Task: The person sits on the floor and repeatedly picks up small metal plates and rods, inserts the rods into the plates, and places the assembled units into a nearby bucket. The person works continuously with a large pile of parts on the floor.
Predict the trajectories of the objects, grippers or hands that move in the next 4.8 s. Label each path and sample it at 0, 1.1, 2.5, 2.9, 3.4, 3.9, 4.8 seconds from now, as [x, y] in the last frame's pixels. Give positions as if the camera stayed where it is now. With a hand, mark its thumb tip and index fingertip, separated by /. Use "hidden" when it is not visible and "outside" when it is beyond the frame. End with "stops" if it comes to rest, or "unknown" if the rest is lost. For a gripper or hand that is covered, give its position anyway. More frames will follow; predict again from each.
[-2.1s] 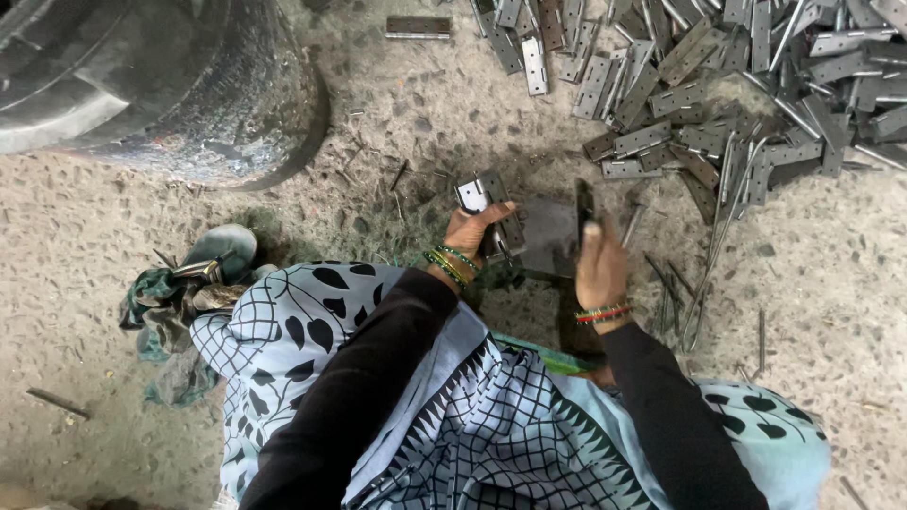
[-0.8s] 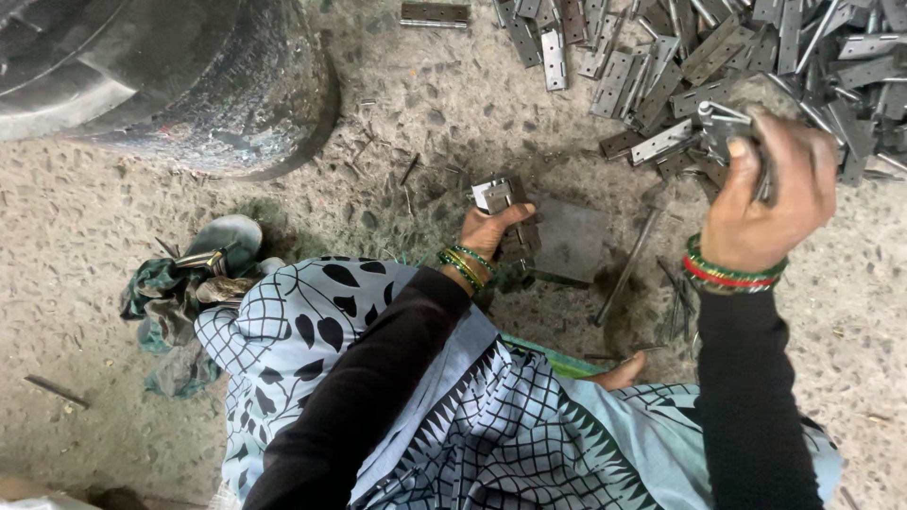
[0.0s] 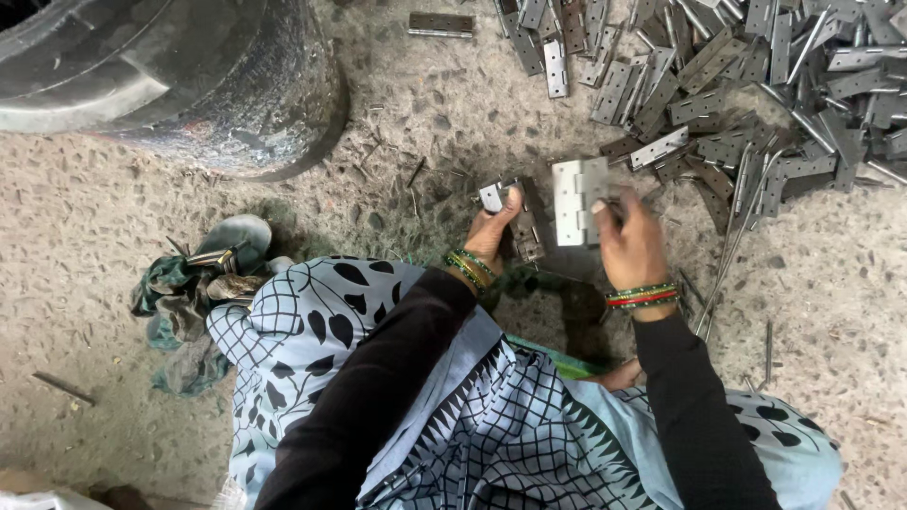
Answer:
stack of metal hinges: [513, 215] [491, 206] [505, 218] [525, 225] [548, 221] [555, 237] [554, 237]
thick steel rod: [642, 247] [642, 247] [642, 247] [642, 247] [642, 247] [642, 247] [817, 184]
steel hinge: [580, 201] [508, 223] [519, 234] hidden hidden hidden hidden
steel hinge: [659, 147] [572, 235] [591, 218] [555, 215] hidden hidden hidden
left hand: [517, 198]/[522, 203] [497, 185]/[495, 182] [520, 198]/[517, 201] [550, 233]/[543, 211] [562, 264]/[557, 206] [561, 270]/[569, 217] [563, 265]/[568, 223]
right hand: [601, 210]/[609, 197] [573, 252]/[587, 215] [596, 225]/[621, 209] [559, 231]/[573, 201] [580, 250]/[585, 235] [580, 252]/[588, 218] [780, 252]/[818, 215]

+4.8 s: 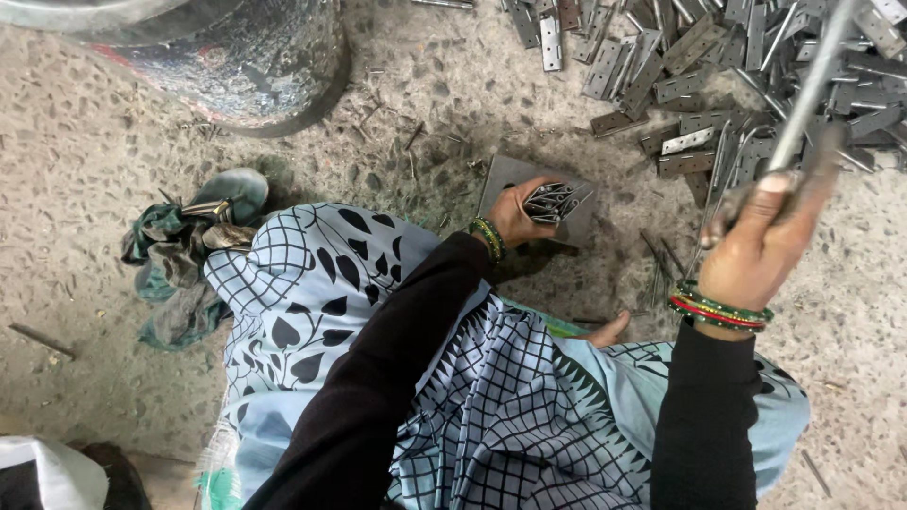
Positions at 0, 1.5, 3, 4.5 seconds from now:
stack of metal hinges: [548, 203] [514, 167] outside hidden
thick steel rod: [808, 99] [609, 218] [600, 275] [600, 275]
long thin metal tongs: [713, 198] [713, 198] [764, 228] [705, 207]
left hand: [556, 229]/[562, 189] [530, 188]/[520, 174] outside outside
right hand: [762, 202]/[795, 170] [600, 245]/[602, 241] [715, 234]/[697, 236] [656, 235]/[661, 231]

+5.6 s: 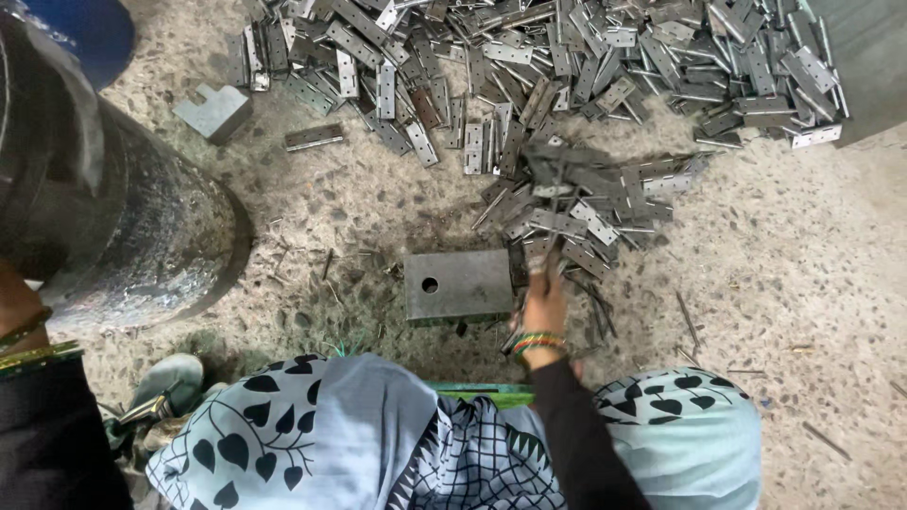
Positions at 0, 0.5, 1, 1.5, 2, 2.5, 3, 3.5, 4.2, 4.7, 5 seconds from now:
long thin metal tongs: [553, 234] [609, 68] [575, 200] [584, 86] [559, 158] [571, 227] [569, 72] [545, 276] [728, 227] [672, 243] [672, 243]
right hand: [539, 270]/[539, 261] [606, 79]/[613, 79] [571, 245]/[578, 235] [585, 129]/[581, 127] [556, 200]/[563, 186] [567, 293]/[583, 269] [562, 124]/[575, 108] [555, 333]/[566, 304] [695, 262]/[711, 270] [593, 286]/[606, 252] [564, 259]/[589, 236]

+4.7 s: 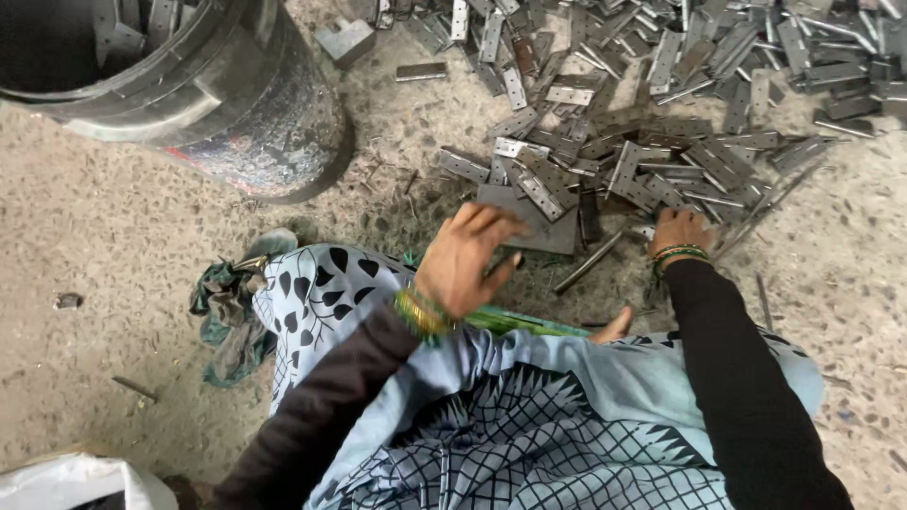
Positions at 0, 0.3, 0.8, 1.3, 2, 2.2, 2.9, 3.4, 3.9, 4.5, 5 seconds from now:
bunch of steel hinges: hidden [627, 160] [532, 210] [503, 210] [469, 188] [476, 189] [474, 200] [512, 222] [483, 202] [477, 196] [474, 198]
steel hinge: hidden hidden hidden hidden hidden [550, 154] [554, 199] [534, 229] hidden hidden hidden
steel hinge: hidden hidden hidden hidden hidden hidden hidden hidden [514, 158] [562, 78] [547, 211]
left hand: [510, 263]/[519, 232] [464, 200]/[464, 194] [487, 207]/[486, 213] [492, 202]/[481, 206] [478, 181]/[470, 197] [478, 178]/[465, 191] [465, 182]/[482, 184] [524, 214]/[498, 225] [497, 190]/[496, 208] [492, 189]/[496, 196] [491, 187]/[492, 206]
right hand: [650, 246]/[671, 216] [632, 192]/[661, 182] [547, 225]/[552, 241] [537, 207]/[546, 195] [524, 167]/[536, 163] [546, 162]/[557, 141] [541, 231]/[549, 204] [542, 229]/[562, 235] [514, 168]/[528, 166] [572, 90]/[573, 72] [559, 228]/[564, 199]

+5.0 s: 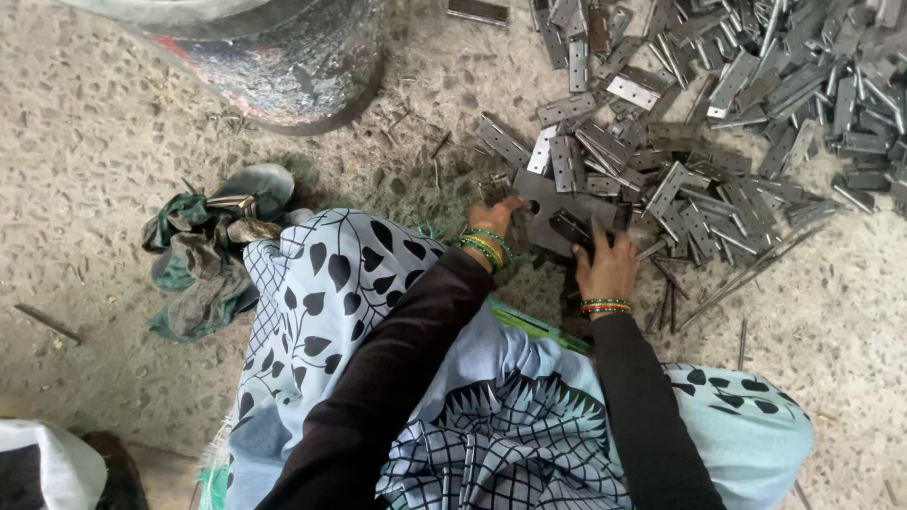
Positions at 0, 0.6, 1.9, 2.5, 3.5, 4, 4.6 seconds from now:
bunch of steel hinges: [496, 194] [525, 217] [494, 188] [481, 178] [494, 206] [507, 213] [517, 206]
steel hinge: [572, 228] [553, 218] hidden hidden hidden hidden hidden
steel hinge: [564, 163] [564, 163] [559, 152] [524, 151] [585, 232] [549, 221] [541, 232]
left hand: [521, 188]/[513, 206] [557, 215]/[543, 208] [507, 177]/[506, 187] [489, 173]/[487, 171] [512, 193]/[511, 192] [532, 213]/[521, 207] [531, 189]/[537, 196]
right hand: [581, 249]/[595, 221] [557, 234]/[575, 227] [551, 172]/[577, 154] [514, 144]/[522, 123] [599, 224]/[579, 252] [571, 229]/[573, 228] [556, 235]/[554, 222]

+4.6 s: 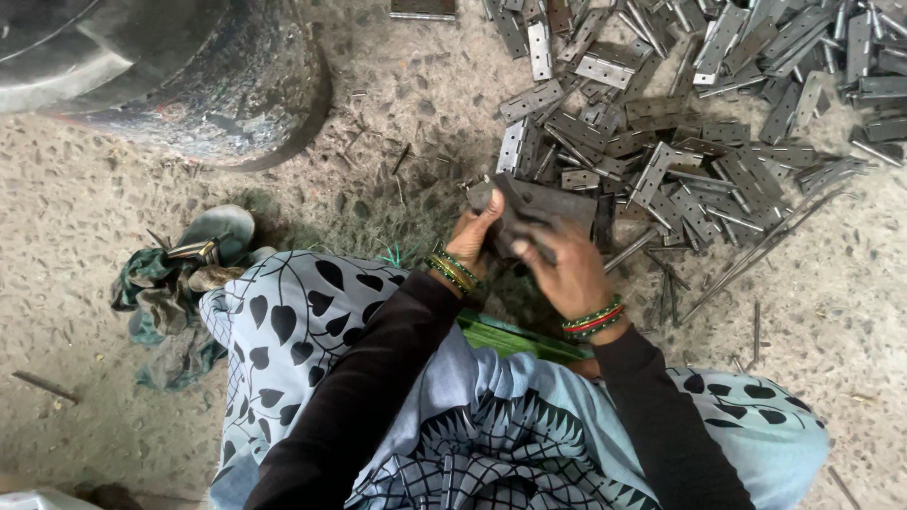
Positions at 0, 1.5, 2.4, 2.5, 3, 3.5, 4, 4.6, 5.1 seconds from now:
steel hinge: [652, 174] [544, 221] hidden hidden hidden hidden hidden hidden hidden
steel hinge: hidden hidden [654, 188] [676, 174] [536, 225] [604, 182] [531, 217] [503, 223] [500, 222]
steel hinge: hidden hidden hidden hidden hidden hidden hidden [678, 203] [682, 174]
left hand: [497, 195]/[512, 196] [505, 199]/[500, 202] [505, 208]/[502, 199] [506, 206]/[502, 199] [501, 207]/[497, 197] [506, 207]/[502, 200] [498, 197]/[496, 196] [487, 203]/[497, 190] [495, 193]/[493, 187]
right hand: [526, 245]/[525, 230] [560, 222]/[570, 226] [643, 200]/[673, 190] [678, 182]/[711, 153] [550, 245]/[558, 214] [606, 213]/[608, 198] [551, 221]/[561, 217] [670, 209]/[707, 192] [691, 178]/[691, 167]

